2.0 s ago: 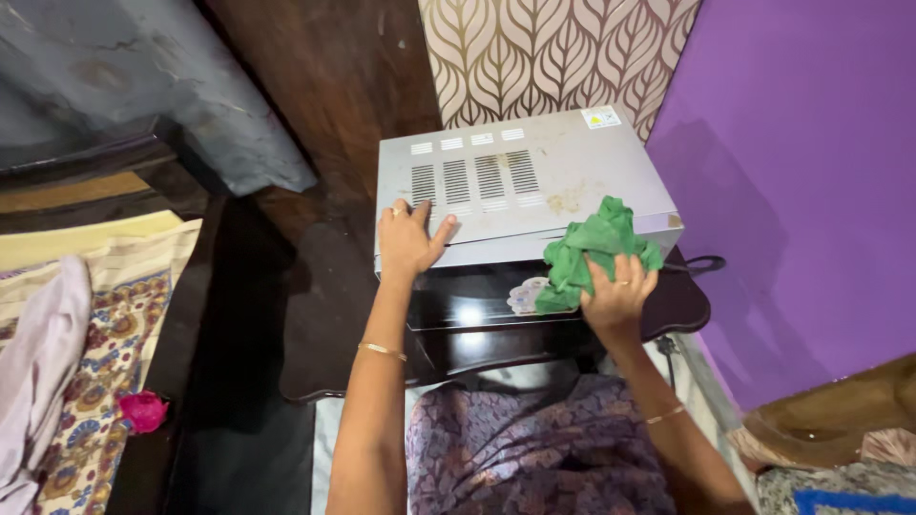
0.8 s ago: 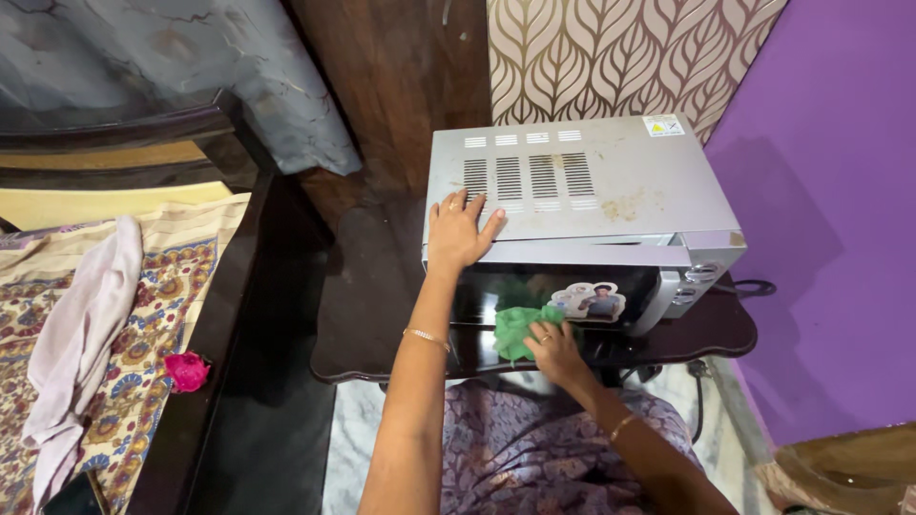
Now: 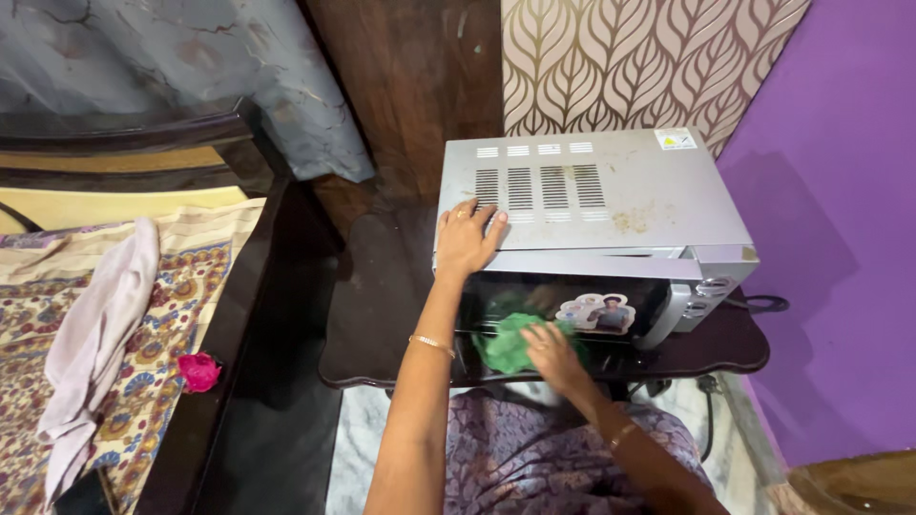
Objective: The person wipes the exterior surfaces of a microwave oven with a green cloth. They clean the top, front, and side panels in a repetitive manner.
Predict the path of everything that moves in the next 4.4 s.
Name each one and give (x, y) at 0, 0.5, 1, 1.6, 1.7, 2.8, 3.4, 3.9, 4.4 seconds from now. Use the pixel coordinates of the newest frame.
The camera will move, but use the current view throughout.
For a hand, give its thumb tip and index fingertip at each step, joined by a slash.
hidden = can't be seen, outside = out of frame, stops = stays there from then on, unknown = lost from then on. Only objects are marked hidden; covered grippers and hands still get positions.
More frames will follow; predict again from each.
green cloth: (524, 343) (513, 308) (595, 310) (593, 341) (618, 317) (644, 264) (607, 349) (683, 281) (665, 309)
right hand: (534, 356)/(532, 351) (513, 329)/(513, 324) (591, 328)/(598, 311) (597, 358)/(602, 339) (617, 337)/(626, 321) (640, 275)/(662, 253) (613, 357)/(620, 339) (664, 299)/(691, 287) (638, 312)/(657, 301)

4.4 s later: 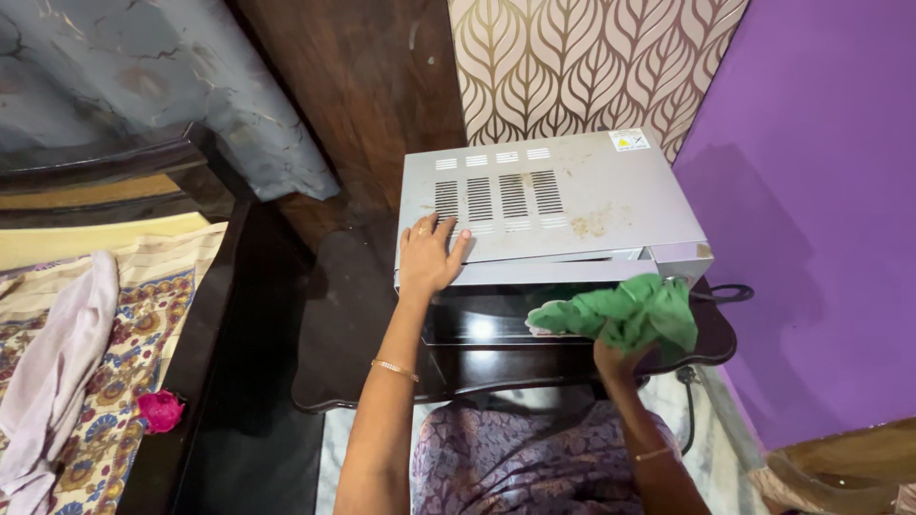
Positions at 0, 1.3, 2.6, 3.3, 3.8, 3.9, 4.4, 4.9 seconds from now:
green cloth: (630, 312) (487, 253) (465, 225) (619, 197) (497, 197) (466, 202) (536, 231) (613, 164)
left hand: (466, 234)/(452, 218) (452, 231)/(449, 225) (453, 235)/(427, 200) (479, 251)/(441, 218) (479, 248)/(434, 201) (477, 246)/(432, 200) (475, 245)/(443, 211) (479, 246)/(448, 219)
right hand: (604, 316)/(622, 304) (457, 275)/(469, 233) (441, 240)/(447, 213) (607, 197)/(628, 170) (471, 206)/(490, 186) (446, 227)/(451, 200) (524, 231)/(540, 199) (602, 195)/(617, 149)

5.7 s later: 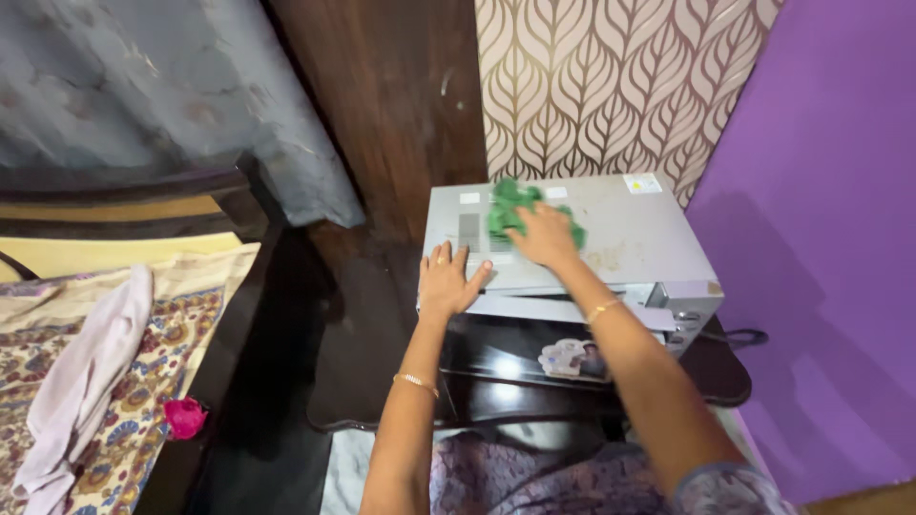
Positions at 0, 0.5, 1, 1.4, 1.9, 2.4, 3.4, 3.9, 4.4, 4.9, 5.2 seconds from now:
green cloth: (527, 215) (658, 217) (655, 218) (556, 264) (510, 232) (545, 238) (480, 248) (676, 223) (568, 212) (499, 247) (655, 227)
left hand: (489, 266)/(461, 244) (497, 273)/(458, 241) (495, 274)/(456, 243) (492, 273)/(456, 245) (482, 267)/(456, 245) (489, 268)/(454, 244) (487, 261)/(442, 230) (490, 270)/(457, 258) (493, 264)/(445, 221) (482, 251)/(438, 218) (488, 260)/(446, 236)
right hand: (507, 233)/(518, 210) (634, 235)/(652, 214) (626, 239)/(648, 212) (544, 254)/(545, 224) (481, 244)/(490, 204) (523, 257)/(524, 235) (458, 271)/(456, 245) (652, 229)/(665, 202) (547, 216)/(554, 195) (482, 264)/(475, 241) (633, 233)/(639, 209)

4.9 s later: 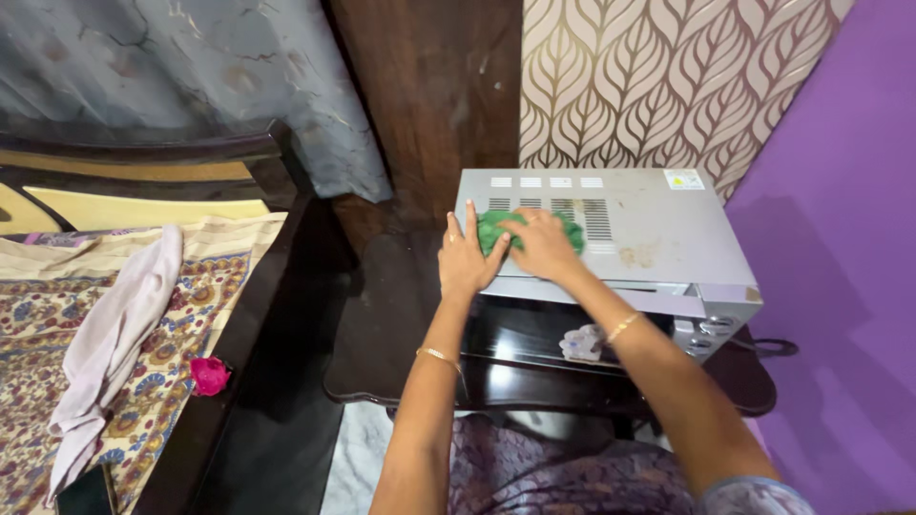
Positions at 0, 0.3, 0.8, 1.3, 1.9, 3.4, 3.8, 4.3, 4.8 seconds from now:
green cloth: (527, 233) (693, 224) (593, 226) (556, 257) (643, 221) (515, 215) (648, 213) (675, 210) (515, 230)
left hand: (509, 236)/(466, 199) (515, 246)/(473, 217) (507, 237)/(472, 210) (506, 234)/(478, 214) (516, 244)/(479, 221) (521, 247)/(476, 222) (525, 252)/(477, 219) (527, 256)/(475, 219) (515, 243)/(470, 202)
right hand: (507, 249)/(502, 225) (668, 229)/(677, 204) (562, 234)/(569, 214) (541, 271)/(537, 247) (614, 223)/(628, 199) (498, 228)/(492, 203) (630, 226)/(629, 198) (651, 218)/(653, 191) (492, 247)/(485, 221)

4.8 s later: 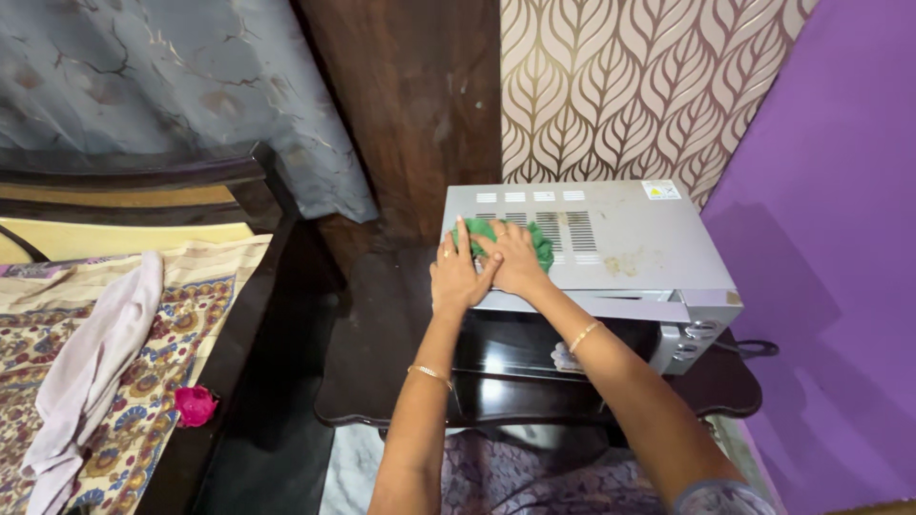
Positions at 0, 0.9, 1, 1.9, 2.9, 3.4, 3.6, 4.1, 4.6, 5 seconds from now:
green cloth: (502, 243) (660, 214) (622, 213) (699, 231) (544, 254) (685, 226) (635, 212) (518, 250) (683, 234) (609, 217)
left hand: (503, 257)/(457, 218) (509, 258)/(467, 233) (509, 257)/(468, 233) (505, 254)/(469, 232) (500, 250)/(466, 218) (510, 256)/(470, 233) (512, 256)/(471, 232) (503, 254)/(461, 217) (511, 257)/(467, 231) (515, 259)/(467, 229)
right hand: (481, 261)/(473, 236) (637, 222)/(638, 197) (604, 217)/(601, 196) (679, 237)/(679, 210) (530, 272)/(515, 248) (663, 232)/(669, 202) (613, 218)/(618, 190) (500, 264)/(485, 245) (662, 242)/(660, 213) (589, 222)/(584, 200)

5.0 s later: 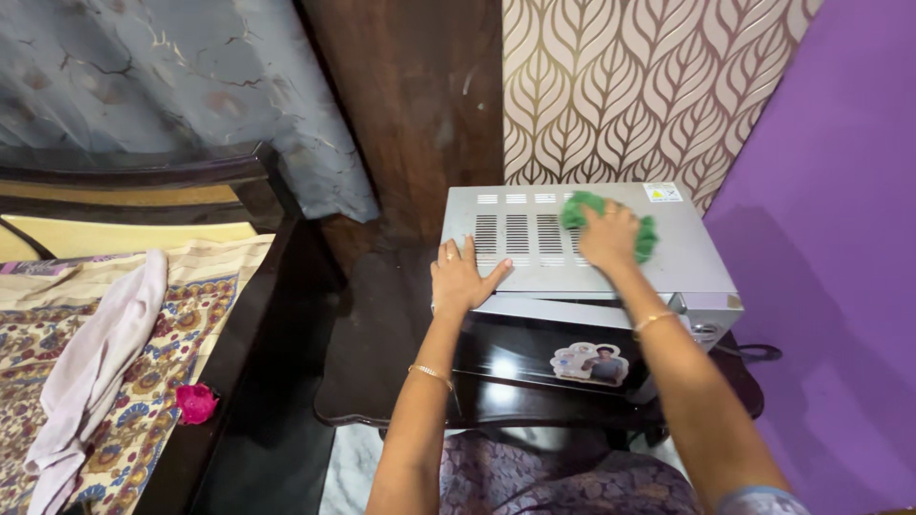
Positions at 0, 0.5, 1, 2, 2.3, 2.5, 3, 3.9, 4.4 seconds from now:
green cloth: (607, 223) (518, 259) (677, 232) (559, 260) (689, 236) (677, 219) (514, 216) (605, 289) (506, 311)
left hand: (510, 264)/(463, 234) (496, 256)/(456, 222) (507, 263)/(464, 234) (506, 256)/(461, 225) (515, 267)/(466, 233) (518, 271)/(468, 235) (515, 262)/(462, 219) (507, 255)/(463, 232) (474, 247)/(475, 246)
right hand: (587, 228)/(582, 205) (500, 278)/(484, 252) (658, 240)/(657, 212) (549, 280)/(535, 255) (666, 246)/(667, 216) (654, 225)/(659, 197) (499, 230)/(488, 206) (595, 309)/(572, 287) (504, 335)/(475, 327)

